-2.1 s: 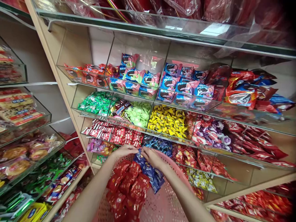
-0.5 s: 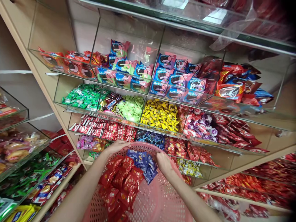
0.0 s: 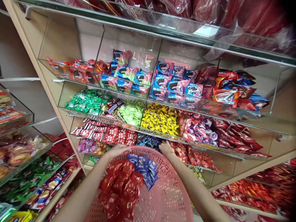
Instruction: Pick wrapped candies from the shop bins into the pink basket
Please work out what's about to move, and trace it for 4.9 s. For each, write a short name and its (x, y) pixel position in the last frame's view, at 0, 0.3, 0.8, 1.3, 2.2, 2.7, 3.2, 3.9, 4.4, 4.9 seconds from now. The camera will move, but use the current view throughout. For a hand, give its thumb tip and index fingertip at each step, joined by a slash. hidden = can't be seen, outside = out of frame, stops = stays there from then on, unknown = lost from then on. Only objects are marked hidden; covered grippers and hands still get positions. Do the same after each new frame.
blue wrapped candy: hidden (163, 148) (139, 155) (134, 155) (133, 158) (133, 158) (133, 158) hidden hidden hidden
right hand: (161, 147)/(160, 150) (166, 148)/(164, 148) (141, 153)/(146, 157) (136, 153)/(141, 156) (162, 184)/(161, 180) (155, 179)/(156, 178) (156, 170)/(159, 174) (156, 145)/(158, 144) (155, 144)/(157, 143) (166, 146)/(163, 147)

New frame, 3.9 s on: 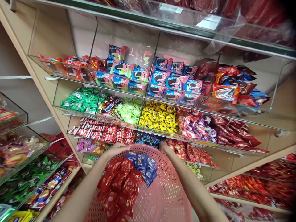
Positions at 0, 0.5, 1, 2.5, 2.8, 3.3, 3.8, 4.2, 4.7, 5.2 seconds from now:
blue wrapped candy: hidden hidden (162, 146) (142, 152) (140, 154) (141, 157) hidden hidden hidden hidden
blue wrapped candy: hidden hidden hidden hidden hidden hidden hidden (157, 142) (131, 152) (131, 152)
right hand: (155, 143)/(157, 141) (154, 142)/(156, 141) (165, 144)/(162, 145) (144, 148)/(145, 150) (143, 150)/(143, 152) (156, 139)/(157, 139) unknown

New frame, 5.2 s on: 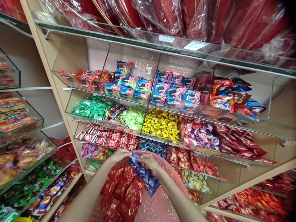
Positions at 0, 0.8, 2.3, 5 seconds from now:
blue wrapped candy: (135, 158) (151, 159) (154, 167) hidden
right hand: (136, 158)/(141, 162) (153, 162)/(156, 166) (167, 153)/(165, 151) (159, 146)/(159, 148)

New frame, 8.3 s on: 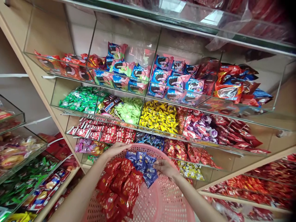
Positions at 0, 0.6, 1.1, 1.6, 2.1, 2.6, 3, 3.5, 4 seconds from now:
blue wrapped candy: hidden hidden hidden hidden hidden hidden (160, 143) (135, 154) (141, 156)
right hand: (152, 164)/(155, 166) (151, 162)/(156, 162) (151, 155)/(154, 160) (153, 148)/(155, 153) unknown

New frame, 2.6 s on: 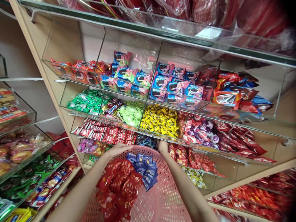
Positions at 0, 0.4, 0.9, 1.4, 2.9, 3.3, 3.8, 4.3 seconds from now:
blue wrapped candy: hidden (160, 147) (135, 156) (141, 159) hidden hidden hidden hidden
blue wrapped candy: hidden hidden hidden hidden (136, 149) (135, 152) (141, 149) (143, 154)

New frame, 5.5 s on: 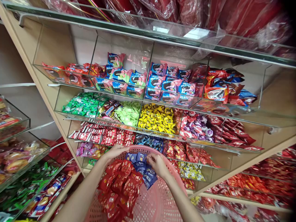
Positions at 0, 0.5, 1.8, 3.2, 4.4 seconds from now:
pink plastic basket: (139, 197) (136, 158) (137, 174) (137, 181) (137, 192)
blue wrapped candy: hidden hidden hidden (133, 149) (141, 157)
right hand: (147, 157)/(147, 162) (166, 148)/(164, 152) (154, 137)/(154, 139) (136, 147)/(139, 149) (153, 162)/(157, 166)

